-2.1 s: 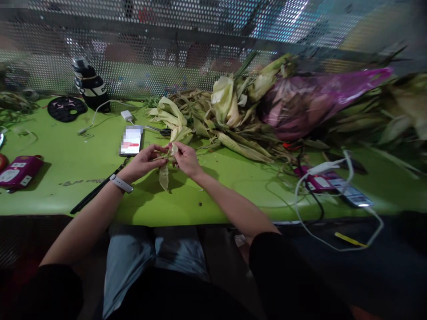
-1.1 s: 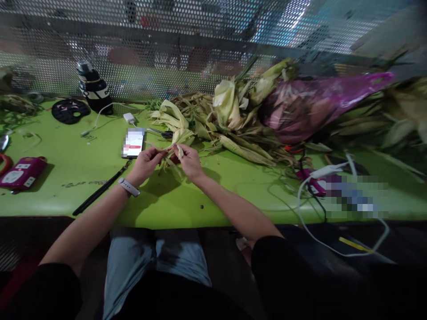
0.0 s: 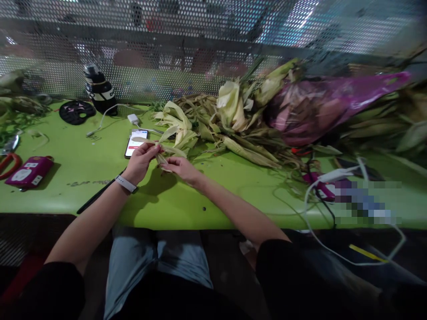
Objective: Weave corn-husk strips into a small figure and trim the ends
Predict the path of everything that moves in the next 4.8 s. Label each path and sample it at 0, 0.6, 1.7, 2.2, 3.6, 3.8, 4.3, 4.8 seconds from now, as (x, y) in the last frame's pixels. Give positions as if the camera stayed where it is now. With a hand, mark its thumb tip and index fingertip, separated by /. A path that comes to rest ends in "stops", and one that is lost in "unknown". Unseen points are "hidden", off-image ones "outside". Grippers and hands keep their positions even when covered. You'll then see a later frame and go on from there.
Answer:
small woven corn-husk figure: (161, 154) (165, 151) (162, 154) (164, 153) (172, 162) (172, 166) (170, 154) (171, 161)
left hand: (160, 148)/(159, 145) (160, 146)/(155, 142) (165, 154)/(163, 153) (163, 151)/(162, 153) (175, 166)/(180, 160) (175, 168)/(178, 165) (168, 156)/(173, 151) (173, 166)/(174, 168)
right hand: (158, 165)/(158, 164) (169, 153)/(170, 155) (165, 158)/(166, 159) (169, 154)/(170, 158) unknown

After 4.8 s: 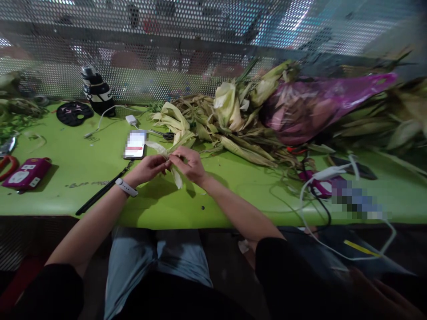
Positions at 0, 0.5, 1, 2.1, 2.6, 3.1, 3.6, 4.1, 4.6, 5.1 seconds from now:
small woven corn-husk figure: (169, 161) (172, 159) (170, 156) (165, 155) (165, 154) (165, 155) (158, 155) (165, 158) (167, 156) (162, 155)
left hand: (172, 167)/(172, 168) (169, 164)/(175, 168) (163, 155)/(170, 156) (162, 158)/(168, 153) (165, 155)/(166, 152) (168, 158)/(168, 153) (160, 157)/(158, 151) (168, 162)/(170, 161) (168, 161)/(167, 157) (162, 154)/(160, 153)
right hand: (171, 154)/(172, 160) (173, 149)/(173, 152) (188, 136)/(182, 140) (168, 154)/(170, 154) (167, 155)/(170, 155) (167, 151)/(172, 151) (165, 161)/(162, 161) (169, 154)/(167, 156) (170, 153)/(170, 155) (165, 159)/(169, 153)

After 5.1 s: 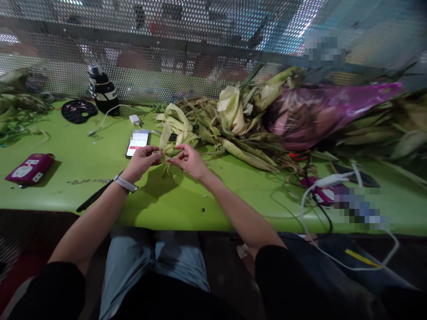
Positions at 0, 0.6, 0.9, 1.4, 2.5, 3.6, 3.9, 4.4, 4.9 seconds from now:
left hand: (165, 154)/(162, 153) (166, 163)/(167, 158) (167, 164)/(171, 162) (164, 153)/(162, 154) (170, 164)/(165, 159) (172, 166)/(167, 156) (162, 157)/(165, 153) (168, 156)/(167, 154) (170, 157)/(168, 158)
right hand: (168, 159)/(172, 153) (172, 160)/(169, 159) (174, 153)/(172, 148) (178, 154)/(170, 144) (168, 158)/(163, 146) (170, 159)/(168, 159) (173, 155)/(168, 151) (174, 153)/(169, 149) (170, 162)/(168, 150)

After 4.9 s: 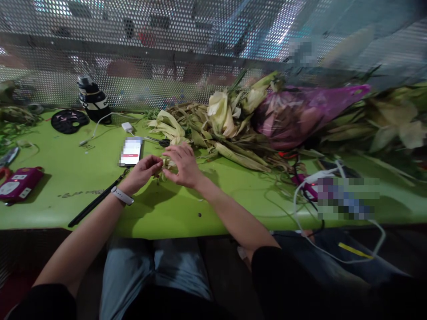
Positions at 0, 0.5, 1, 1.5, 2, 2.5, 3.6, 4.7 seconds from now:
small woven corn-husk figure: (164, 167) (166, 167) (164, 166) (165, 163) (168, 178) (164, 167) (161, 164) (168, 174)
left hand: (164, 164)/(162, 165) (161, 160)/(156, 164) (161, 164)/(165, 159) (164, 163)/(166, 164) (170, 175)/(170, 181) (165, 166)/(166, 171) (163, 162)/(157, 169) (174, 173)/(173, 180)
right hand: (164, 169)/(162, 158) (168, 169)/(164, 162) (166, 173)/(160, 164) (168, 159)/(170, 162) (165, 159)/(169, 162) (165, 160)/(171, 169) (173, 153)/(178, 164) (161, 163)/(160, 162)

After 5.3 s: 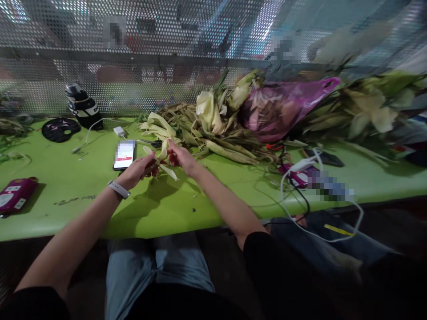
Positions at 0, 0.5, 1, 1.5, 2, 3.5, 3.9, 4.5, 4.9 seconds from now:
small woven corn-husk figure: (159, 161) (160, 163) (160, 167) (159, 164) (160, 166) (158, 168) (153, 164) (155, 166) (151, 166)
left hand: (156, 153)/(161, 166) (162, 160)/(160, 169) (162, 164)/(160, 171) (159, 163)/(159, 167) (162, 167)/(161, 174) (160, 161)/(154, 170) (153, 156)/(154, 165) (155, 157)/(155, 163) (149, 154)/(147, 162)
right hand: (166, 141)/(167, 154) (160, 150)/(163, 156) (157, 152)/(160, 159) (161, 152)/(164, 159) (161, 153)/(163, 159) (157, 165)/(166, 172) (158, 164)/(163, 168) (156, 160)/(160, 170) (154, 156)/(155, 164)

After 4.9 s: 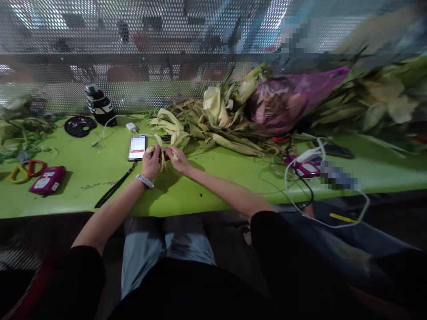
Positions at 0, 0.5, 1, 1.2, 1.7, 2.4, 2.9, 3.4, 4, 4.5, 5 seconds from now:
small woven corn-husk figure: (162, 156) (159, 151) (162, 153) (164, 152) (156, 149) (156, 155) (160, 150) (156, 146) (154, 147) (154, 148) (160, 151)
left hand: (160, 144)/(159, 152) (159, 145)/(156, 152) (161, 148)/(159, 154) (164, 148)/(162, 154) (155, 144)/(154, 150) (154, 143)/(151, 149) (148, 139)/(155, 148) (157, 146)/(154, 144) (157, 146)/(154, 143) (155, 145)/(154, 142) (159, 148)/(159, 148)

